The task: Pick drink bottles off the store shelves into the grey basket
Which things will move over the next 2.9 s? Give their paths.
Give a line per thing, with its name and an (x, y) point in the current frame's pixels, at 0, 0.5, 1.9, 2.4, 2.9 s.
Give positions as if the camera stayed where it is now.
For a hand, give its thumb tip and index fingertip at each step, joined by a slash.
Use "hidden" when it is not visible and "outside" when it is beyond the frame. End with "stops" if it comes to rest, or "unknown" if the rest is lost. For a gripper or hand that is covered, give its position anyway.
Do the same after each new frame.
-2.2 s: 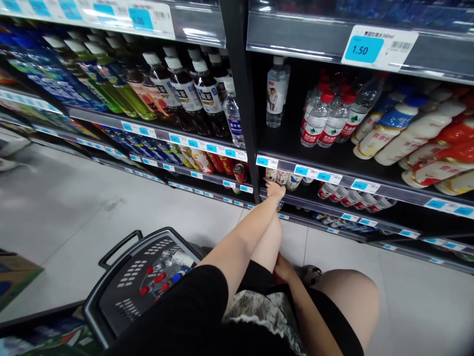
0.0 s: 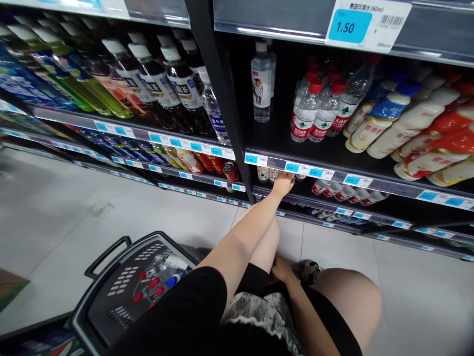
left hand: (292, 179)/(294, 173) (274, 170)/(278, 164) (293, 184)/(296, 172) (290, 183)/(294, 172) (267, 170)/(269, 166)

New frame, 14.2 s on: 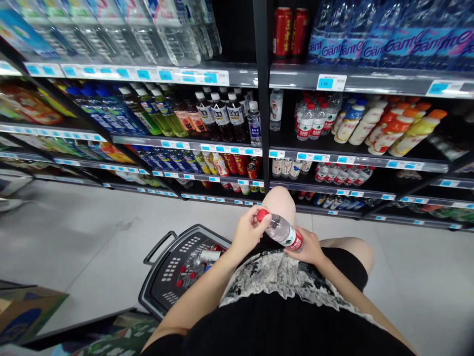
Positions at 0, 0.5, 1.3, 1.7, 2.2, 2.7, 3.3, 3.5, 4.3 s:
clear water bottle with red cap and red-white label: (281, 229) (290, 222) (333, 203) (350, 155) (338, 127) (332, 124) stops
left hand: (271, 214)/(268, 213) (301, 239)/(293, 216) (287, 207)/(284, 191) (281, 195)/(279, 186) (277, 192)/(276, 185) (282, 194)/(281, 186) stops
right hand: (287, 250)/(289, 232) (287, 255)/(287, 232) (316, 211)/(322, 208) (326, 153)/(339, 147) (323, 136)/(334, 133) (318, 139)/(332, 133) (321, 138)/(332, 130) (321, 139)/(331, 135) (320, 138)/(331, 135)

